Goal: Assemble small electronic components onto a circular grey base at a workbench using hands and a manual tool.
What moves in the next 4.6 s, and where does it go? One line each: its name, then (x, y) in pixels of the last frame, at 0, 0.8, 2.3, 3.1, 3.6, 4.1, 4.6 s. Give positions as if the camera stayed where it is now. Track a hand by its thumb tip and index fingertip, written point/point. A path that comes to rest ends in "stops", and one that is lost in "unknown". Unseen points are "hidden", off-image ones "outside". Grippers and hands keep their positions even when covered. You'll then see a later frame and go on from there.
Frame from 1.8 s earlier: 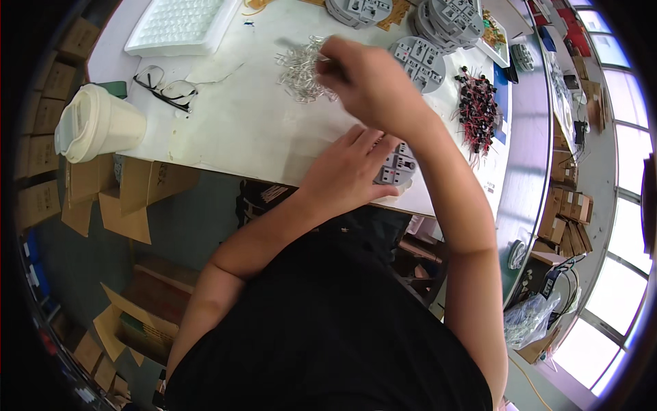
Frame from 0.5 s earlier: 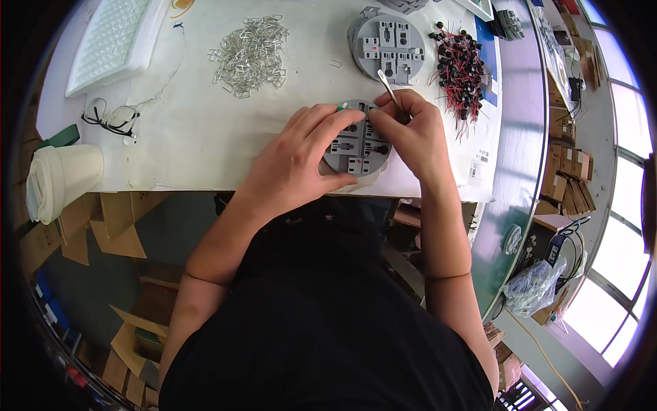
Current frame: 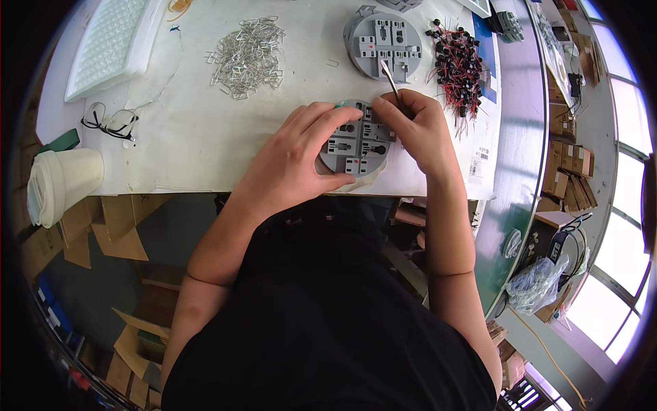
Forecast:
round grey plastic base: (354, 139) (351, 139) (354, 146) (359, 145) (386, 152) (347, 136) (349, 135)
slim metal hand tool: (395, 89) (393, 94) (476, 125) (442, 153) (454, 104) (359, 149) (345, 142)
black buzzer with red wires: hidden hidden (457, 121) (386, 147) (417, 103) stops
small green switch component: (341, 105) (335, 120) (363, 118) (376, 121) (371, 124) (375, 140) (377, 138)
left hand: (343, 174)/(356, 115) (337, 160)/(345, 110) (365, 138)/(363, 99) (370, 159)/(372, 143) (368, 182)/(404, 112) (339, 181)/(330, 99) (346, 178)/(331, 98)
right hand: (370, 107)/(376, 113) (375, 104)/(371, 115) (465, 114)/(473, 104) (384, 156)/(391, 143) (441, 107)/(434, 98) (374, 151)/(388, 156) (357, 146)/(379, 156)

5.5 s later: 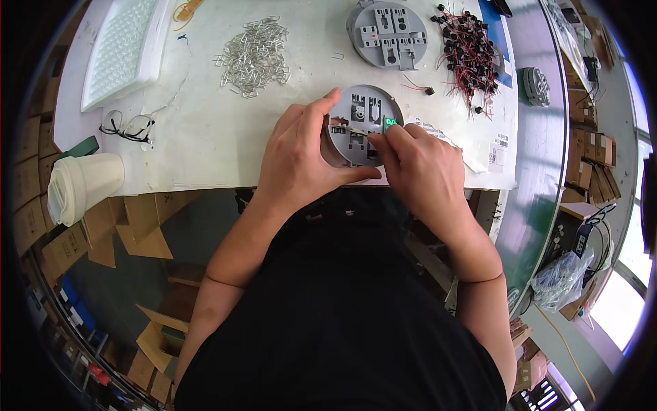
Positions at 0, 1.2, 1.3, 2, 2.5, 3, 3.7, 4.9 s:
round grey plastic base: (364, 125) (364, 130) (363, 131) (363, 130) (361, 127) (397, 155) (554, 172) hidden
round grey plastic base: hidden hidden hidden hidden hidden (559, 156) (534, 148) (333, 127)
slim metal hand tool: (362, 134) (357, 134) (354, 136) (349, 132) (354, 131) (364, 201) hidden (355, 69)
left hand: (373, 173)/(336, 95) (365, 172)/(342, 96) (368, 172)/(342, 96) (373, 173)/(339, 96) (365, 173)/(339, 95) (336, 140)/(343, 121) (300, 116)/(309, 100) (341, 156)/(333, 98)
right hand: (371, 141)/(396, 153) (370, 137)/(392, 145) (365, 139)/(385, 145) (374, 146)/(385, 145) (374, 148)/(389, 141) (376, 176)/(393, 155) (526, 152)/(544, 144) (361, 71)/(362, 63)

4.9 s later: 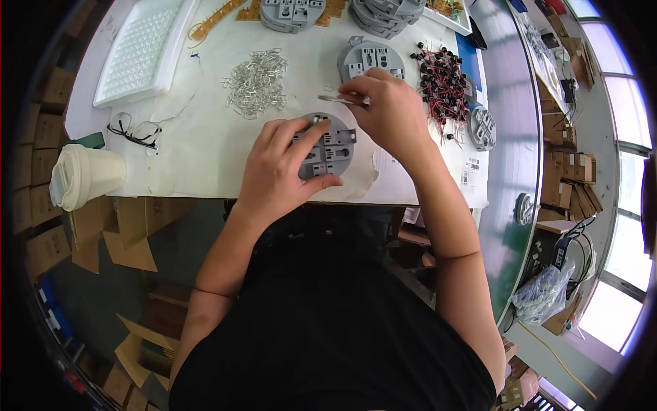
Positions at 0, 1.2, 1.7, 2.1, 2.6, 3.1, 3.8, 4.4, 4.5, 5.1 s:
round grey plastic base: (323, 147) (332, 154) (333, 150) (333, 151) (336, 152) (342, 155) stops
slim metal hand tool: (344, 100) (320, 93) (372, 105) (371, 103) (368, 103) (383, 121) (421, 135) (405, 167) (408, 170) (418, 181)
black buzzer with red wires: hidden hidden hidden hidden hidden hidden (401, 131) (365, 158) (363, 161) (376, 172)
small green switch component: hidden hidden (324, 141) (320, 141) (314, 140) (338, 130) (352, 127) stops
left hand: (327, 176)/(324, 123) (320, 184)/(324, 133) (329, 185)/(327, 132) (329, 185)/(329, 134) (324, 172)/(322, 125) (340, 141)/(343, 125) (367, 141)/(370, 106) (352, 160)/(350, 152) (351, 166)/(348, 161) (346, 171)/(346, 167)
right hand: (349, 101)/(350, 95) (332, 99)/(339, 91) (352, 124)/(361, 116) (346, 127)/(360, 115) (357, 114)/(358, 121) (375, 102)/(368, 116) (399, 137)/(400, 125) (370, 165)/(367, 151) (364, 169)/(365, 153) (371, 176)/(375, 164)

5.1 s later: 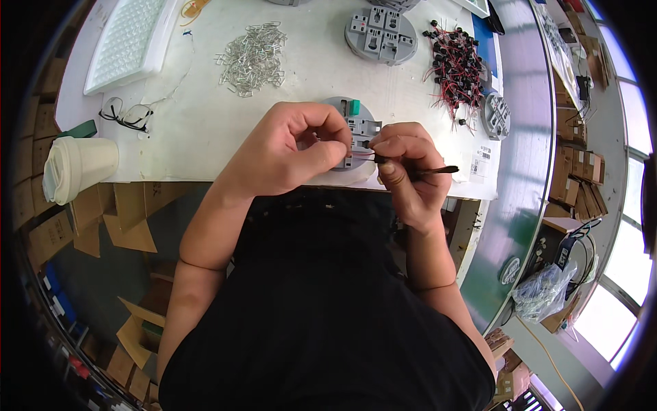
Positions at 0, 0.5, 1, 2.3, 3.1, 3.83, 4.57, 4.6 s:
round grey plastic base: (344, 133) (344, 133) (345, 131) (353, 123) stops
slim metal hand tool: (426, 171) (431, 165) (363, 155) (371, 130) (347, 130) (342, 126) (361, 123) (362, 127)
small green switch component: (353, 107) (353, 107) (354, 106) (378, 129) hidden hidden hidden hidden
left hand: (346, 157)/(347, 152) (349, 151)/(346, 151) (342, 143)/(326, 144) (336, 166)/(333, 90) (347, 167)/(341, 90) (347, 167)/(343, 89) (336, 161)/(340, 92) (330, 156)/(334, 93)
right hand: (374, 162)/(379, 149) (378, 158)/(383, 142) (375, 156)/(365, 140) (387, 132)/(396, 138) (358, 133)/(380, 144) (359, 132)/(378, 139) (363, 144)/(377, 134) (357, 153)/(370, 137)

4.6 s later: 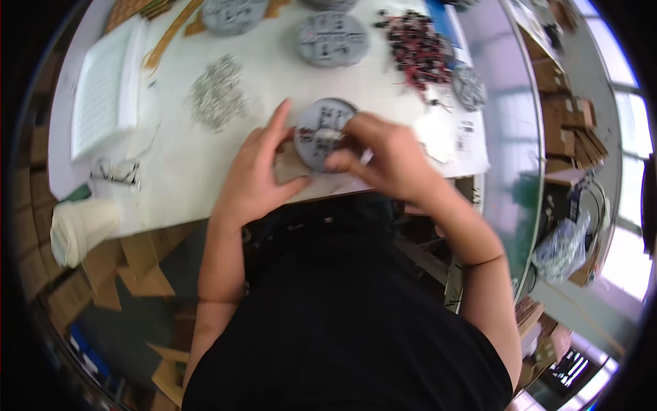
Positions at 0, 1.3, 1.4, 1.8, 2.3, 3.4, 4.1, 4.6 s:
round grey plastic base: (468, 87) hidden hidden (466, 83) (471, 86) (323, 150) stops
slim metal hand tool: (334, 135) hidden hidden hidden hidden (436, 100) (469, 136) (434, 147)
black buzzer with red wires: hidden hidden hidden hidden hidden (425, 102) (442, 119) (386, 158)
small green switch component: hidden (266, 117) (268, 118) (276, 121) (272, 130) (299, 122) (305, 115) hidden
left hand: (311, 170)/(299, 110) (280, 121)/(281, 106) (282, 122)/(283, 106) (288, 126)/(288, 112) (279, 132)/(283, 121) (324, 175)/(316, 126) (329, 149)/(318, 117) (353, 150)/(356, 147)
right hand: (335, 161)/(344, 143) (457, 82)/(464, 82) (458, 83)/(468, 83) (459, 89)/(468, 86) (455, 92)/(462, 90) (426, 106)/(429, 92) (444, 122)/(440, 117) (382, 165)/(383, 152)

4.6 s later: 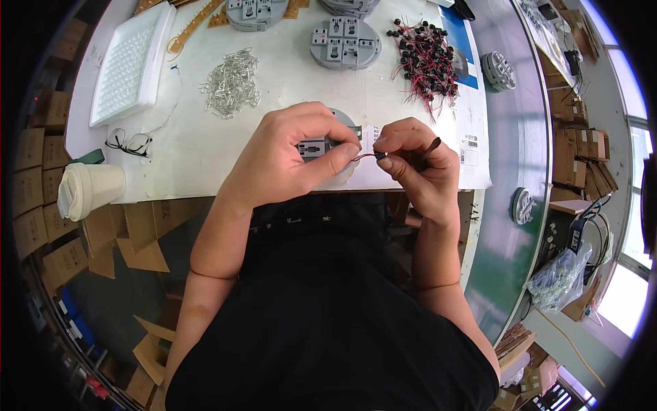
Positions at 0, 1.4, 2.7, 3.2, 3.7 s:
slim metal hand tool: (428, 150) hidden (396, 157) (353, 150) hidden
black buzzer with red wires: (380, 155) (327, 150) (361, 150) hidden hidden
left hand: (347, 144)/(351, 142) (313, 149)/(314, 144) (321, 141)/(311, 139) (330, 153)/(326, 147) (317, 171)/(317, 133)
right hand: (376, 163)/(377, 150) (328, 159)/(330, 149) (361, 156)/(364, 144) (366, 159)/(361, 147) (359, 177)/(352, 158)

